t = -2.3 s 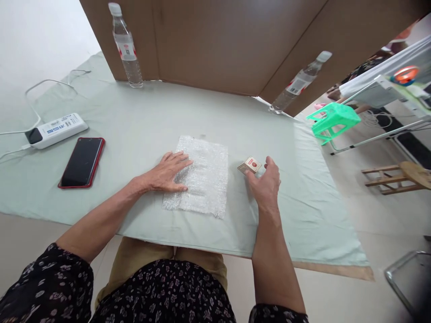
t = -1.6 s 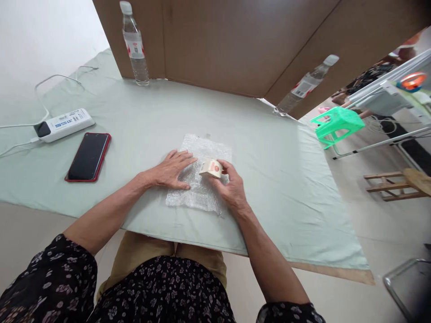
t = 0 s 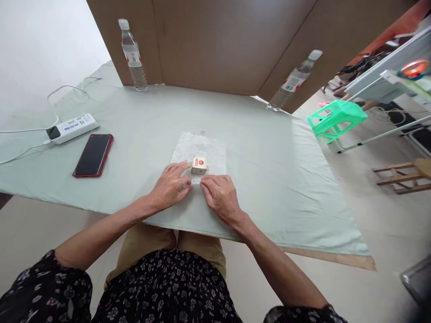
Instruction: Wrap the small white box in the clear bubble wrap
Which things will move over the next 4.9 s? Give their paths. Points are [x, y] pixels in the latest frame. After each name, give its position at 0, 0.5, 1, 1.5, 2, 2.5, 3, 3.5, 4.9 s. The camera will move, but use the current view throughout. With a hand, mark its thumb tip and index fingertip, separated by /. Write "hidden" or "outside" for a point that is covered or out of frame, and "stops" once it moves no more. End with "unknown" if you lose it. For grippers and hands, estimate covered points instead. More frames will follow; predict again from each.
small white box with red logo: [199, 165] [201, 165] [200, 170] [200, 171] [191, 169] [188, 169] [194, 168] [203, 171] [205, 176]
clear bubble wrap sheet: [199, 162] [202, 153] [204, 158] [204, 162] [200, 160] [198, 159] [207, 160] [210, 166] [206, 164]
left hand: [188, 186]/[190, 186] [199, 160]/[197, 162] [199, 162]/[196, 165] [198, 164]/[196, 166] [183, 161]/[186, 153] [178, 165]/[170, 161] [192, 163]/[189, 162] [198, 169]/[202, 165] [202, 175]/[204, 174]
right hand: [203, 184]/[200, 185] [206, 160]/[206, 163] [205, 163]/[205, 166] [213, 159]/[211, 158] [197, 174]/[194, 170] [196, 172]/[192, 168] [198, 172]/[194, 170] [220, 168]/[217, 165] [206, 165]/[222, 150]

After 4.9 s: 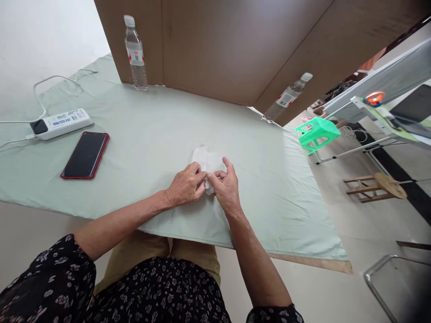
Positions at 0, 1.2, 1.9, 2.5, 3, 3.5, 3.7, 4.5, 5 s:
left hand: [202, 182]/[204, 180] [201, 179]/[198, 178] [201, 181]/[206, 168] [201, 181]/[208, 169] [201, 180]/[207, 176] [200, 179]/[201, 172] [200, 179]/[199, 161] [206, 176]/[202, 173] [207, 177]/[208, 168]
right hand: [208, 172]/[222, 158] [210, 175]/[212, 158] [208, 163]/[212, 162] [203, 159]/[206, 160] [205, 156]/[205, 156] [207, 162]/[208, 163] [206, 172]/[207, 175] [205, 180]/[206, 173] [221, 173]/[225, 165]

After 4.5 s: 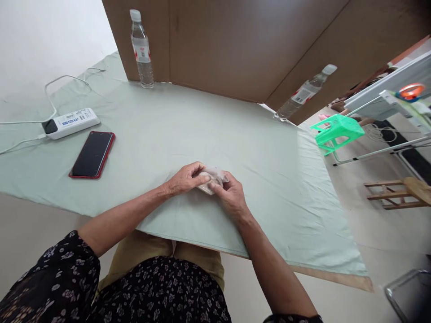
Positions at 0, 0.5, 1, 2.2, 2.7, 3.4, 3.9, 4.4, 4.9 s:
small white box with red logo: [209, 183] [211, 181] [210, 181] [209, 186] [210, 186] [212, 186] [211, 192] [211, 190] [209, 187]
clear bubble wrap sheet: [211, 180] [212, 178] [211, 179] [212, 180] [212, 181] [212, 185] [212, 189] [211, 189] [209, 187]
left hand: [210, 179]/[207, 175] [212, 180]/[213, 170] [212, 186]/[212, 165] [211, 188]/[213, 181] [211, 189]/[211, 180] [212, 184]/[213, 181] [211, 195]/[213, 185] [212, 190]/[214, 183] [212, 181]/[211, 180]
right hand: [210, 182]/[211, 175] [227, 176]/[232, 168] [207, 189]/[209, 176] [223, 175]/[220, 171] [218, 176]/[217, 175] [210, 192]/[212, 176] [224, 174]/[217, 173] [221, 178]/[219, 180] [212, 184]/[207, 183]

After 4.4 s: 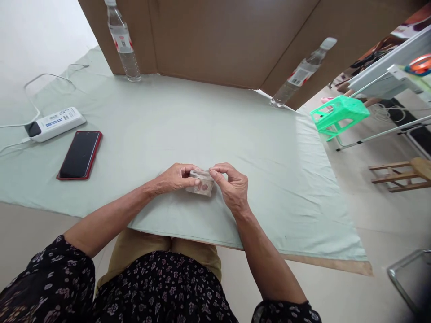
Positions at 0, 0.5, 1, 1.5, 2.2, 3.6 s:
small white box with red logo: [201, 183] [199, 180] [198, 176] [198, 177] [195, 174] [194, 173]
clear bubble wrap sheet: [201, 182] [199, 180] [198, 176] [198, 177] [195, 174] [193, 173]
left hand: [202, 183]/[206, 176] [201, 174]/[203, 173] [199, 170]/[201, 169] [195, 171]/[199, 170] [191, 169]/[195, 166] [190, 177]/[194, 158]
right hand: [211, 170]/[209, 172] [202, 176]/[197, 176] [207, 180]/[205, 167] [197, 185]/[196, 173] [195, 181]/[191, 171] [200, 180]/[199, 167]

